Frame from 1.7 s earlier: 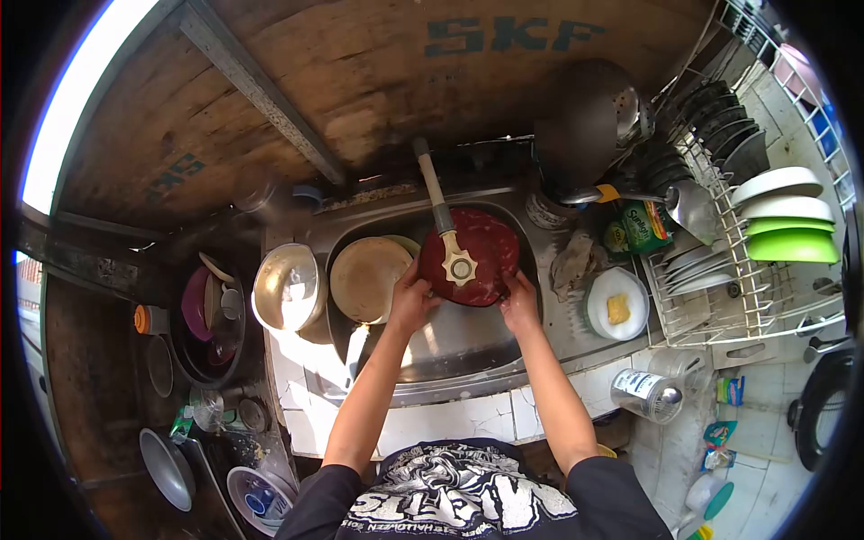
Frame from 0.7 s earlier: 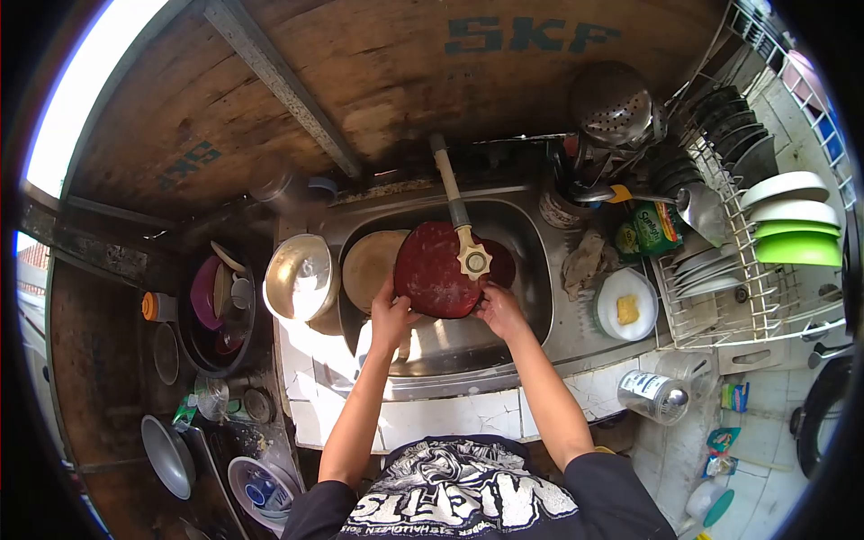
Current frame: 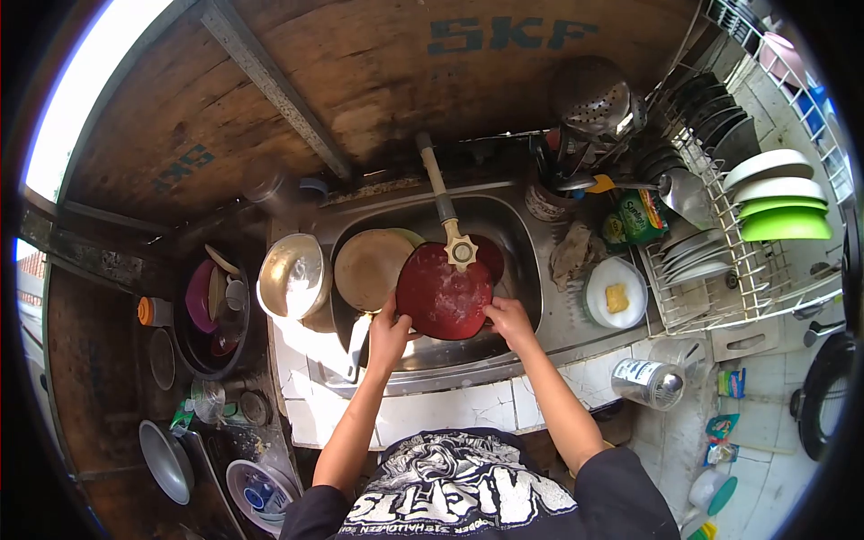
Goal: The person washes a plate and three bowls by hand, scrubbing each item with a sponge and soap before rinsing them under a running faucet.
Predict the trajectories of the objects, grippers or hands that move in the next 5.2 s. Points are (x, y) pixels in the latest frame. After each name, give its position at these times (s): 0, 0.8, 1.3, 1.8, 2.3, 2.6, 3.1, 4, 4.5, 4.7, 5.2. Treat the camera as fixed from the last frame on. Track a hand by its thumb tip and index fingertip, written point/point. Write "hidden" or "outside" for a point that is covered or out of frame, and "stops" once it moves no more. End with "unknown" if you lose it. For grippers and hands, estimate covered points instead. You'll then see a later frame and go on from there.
squarish red and black bowl: (444, 290) (424, 309) (447, 308) (478, 312) (484, 306) (482, 319) (459, 343) (475, 307) (456, 300) (467, 321) (457, 315)
left hand: (406, 319)/(402, 288) (389, 340)/(383, 310) (406, 333)/(405, 303) (435, 332)/(436, 302) (442, 323)/(444, 294) (439, 339)/(439, 311) (418, 318)/(412, 335) (433, 333)/(438, 312) (415, 328)/(420, 308) (426, 344)/(430, 323) (415, 339)/(420, 319)
right hand: (485, 306)/(484, 313) (466, 317)/(469, 319) (487, 321)/(489, 323) (518, 328)/(520, 330) (524, 322)/(526, 324) (520, 337)/(522, 337) (502, 337)/(504, 358) (514, 323)/(516, 319) (495, 320)/(495, 311) (503, 339)/(503, 332) (496, 328)/(497, 329)

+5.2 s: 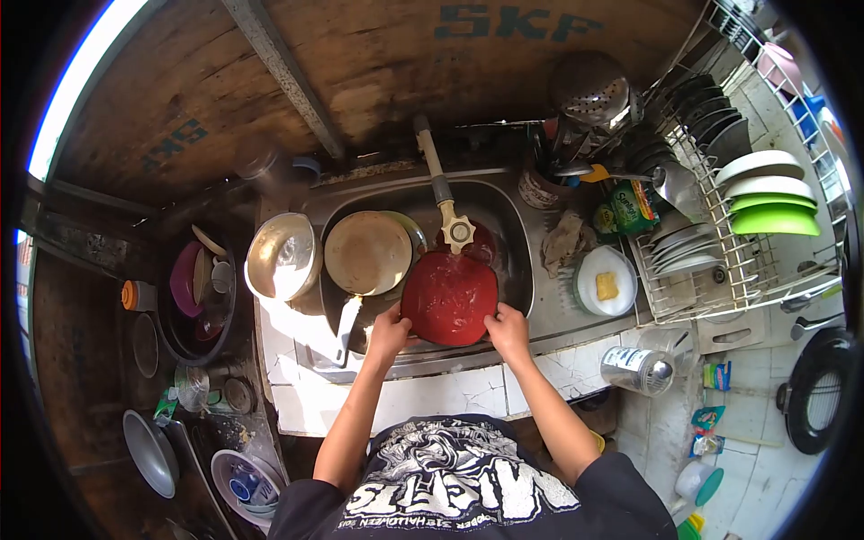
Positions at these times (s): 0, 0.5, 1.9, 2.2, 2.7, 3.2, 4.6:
squarish red and black bowl: (450, 298) (530, 239) (246, 454) (216, 500) (248, 476) (233, 489) (236, 480)
round red and black bowl: (470, 243) (470, 243) (470, 243) (470, 243) (470, 243) (470, 243) (482, 275)
left hand: (407, 321)/(412, 301) (439, 342)/(440, 327) (260, 510)/(208, 508) (223, 539)/(217, 535) (234, 504)/(249, 510) (235, 510)/(224, 519) (352, 328)/(351, 298)
right hand: (488, 312)/(490, 313) (555, 230)/(560, 227) (228, 449)/(225, 440) (192, 478)/(207, 475) (251, 430)/(263, 426) (342, 403)/(347, 403) (494, 262)/(496, 247)

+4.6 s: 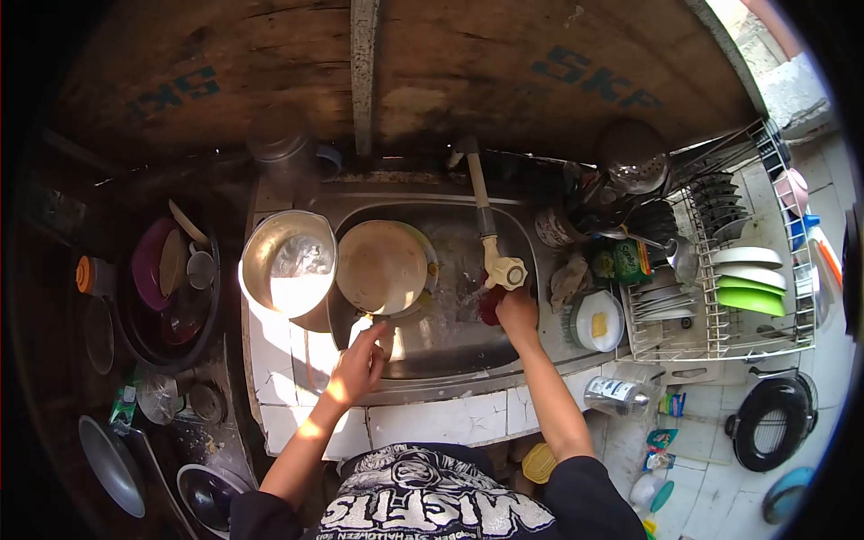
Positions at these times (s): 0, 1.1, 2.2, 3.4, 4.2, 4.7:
round red and black bowl: (494, 304) (473, 298) (445, 287) (427, 327) (422, 294) (446, 345)
yellow dish sponge: (598, 324) (598, 324) (602, 318) (614, 314) (527, 331) (444, 329)
left hand: (377, 355)/(382, 324) (405, 361)/(410, 337) (437, 287)/(431, 260) (395, 315)/(403, 302) (403, 317)/(422, 280) (419, 334)/(422, 300)
right hand: (506, 292)/(510, 278) (497, 315)/(501, 290) (595, 318)/(612, 310) (609, 312)/(608, 300) (527, 342)/(529, 308) (453, 339)/(445, 326)

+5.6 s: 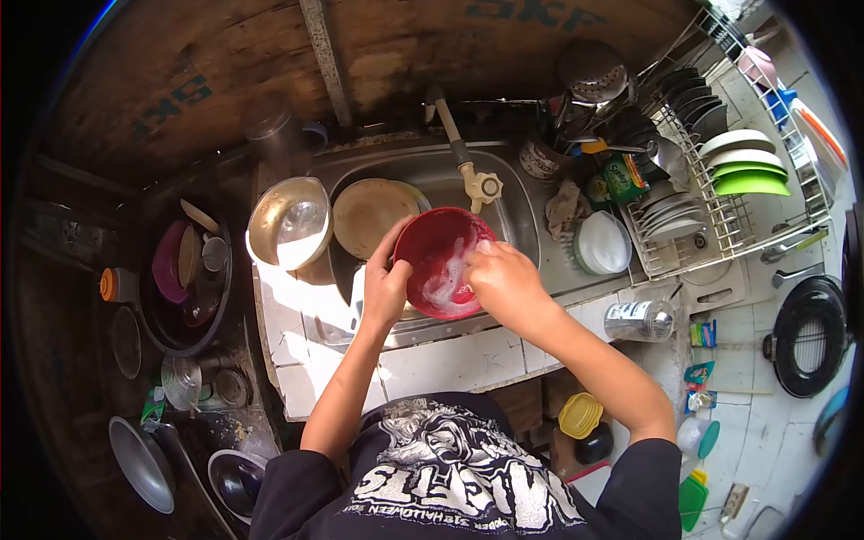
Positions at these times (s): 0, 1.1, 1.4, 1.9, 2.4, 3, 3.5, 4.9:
round red and black bowl: (445, 263) (457, 267) (478, 286) (475, 289) (483, 275) (468, 267) (439, 256) (460, 266)
yellow dish sponge: (471, 267) (479, 311) (506, 244) (441, 268) (441, 243) (431, 245) (474, 255) (433, 298)
left hand: (404, 265)/(411, 222) (419, 257)/(435, 217) (442, 273)/(464, 237) (437, 251)/(451, 244) (444, 263)/(463, 229) (424, 230)/(444, 212) (400, 231)/(411, 204) (417, 232)/(429, 213)
right hand: (477, 282)/(474, 280) (499, 317)/(489, 310) (514, 271)/(511, 265) (444, 286)/(443, 277) (460, 252)/(460, 246) (438, 249)/(439, 239) (479, 268)/(476, 261) (449, 294)/(452, 293)

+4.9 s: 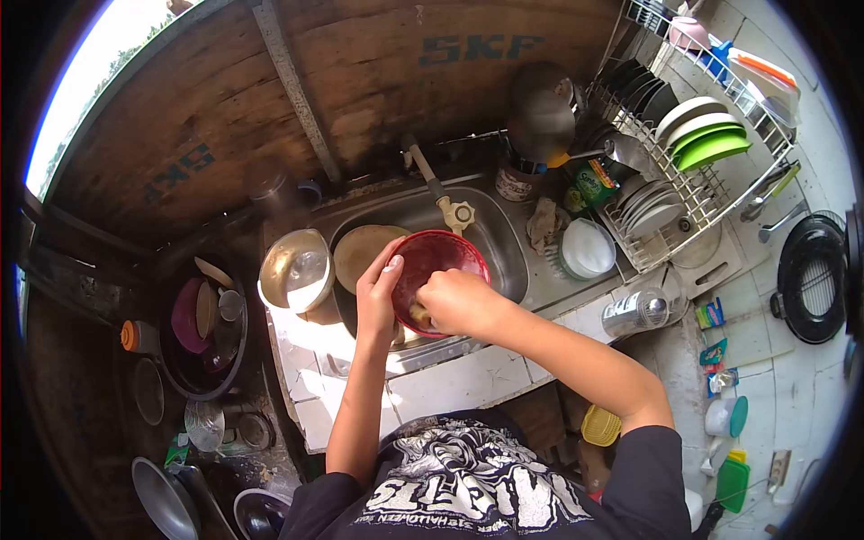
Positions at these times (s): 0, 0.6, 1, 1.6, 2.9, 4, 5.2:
round red and black bowl: (439, 281) (437, 276) (442, 265) (459, 264) (457, 284) (429, 271) (425, 301)
yellow dish sponge: (421, 313) (429, 238) (440, 214) (424, 243) (428, 262) (426, 282) (436, 335)
left hand: (397, 256)/(407, 241) (395, 256)/(405, 236) (406, 256)/(405, 223) (417, 250)/(415, 223) (417, 266)/(421, 245) (388, 258)/(385, 236) (391, 279)/(399, 263)
right hand: (434, 308)/(438, 308) (443, 249)/(447, 239) (450, 221)/(452, 215) (436, 248)/(438, 244) (446, 271)/(441, 263) (432, 302)/(437, 262) (447, 344)/(436, 335)

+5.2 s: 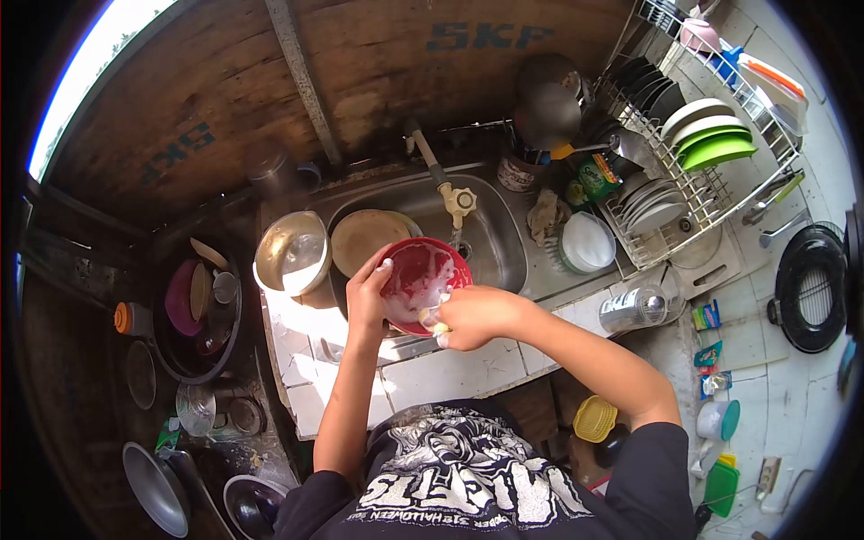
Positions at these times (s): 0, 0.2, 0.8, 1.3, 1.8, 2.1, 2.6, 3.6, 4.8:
round red and black bowl: (424, 286) (433, 289) (438, 257) (441, 271) (424, 261) (435, 267) (448, 239) (417, 238) (398, 243)
yellow dish sponge: (433, 321) (440, 263) (407, 262) (415, 279) (483, 244) (484, 245) (482, 221) (462, 216) (415, 222)
left hand: (390, 263)/(398, 247) (401, 267)/(411, 251) (396, 233)/(409, 219) (410, 239)/(428, 223) (388, 246)/(400, 228) (399, 252)/(408, 234) (460, 279)/(458, 266) (370, 238)/(389, 220) (352, 240)/(374, 219)
right hand: (444, 331)/(433, 322) (449, 302)/(445, 293) (401, 279)/(403, 275) (444, 301)/(436, 302) (499, 254)/(486, 229) (474, 250)/(472, 238) (468, 225)/(478, 220) (460, 220)/(450, 205) (409, 239)/(408, 209)

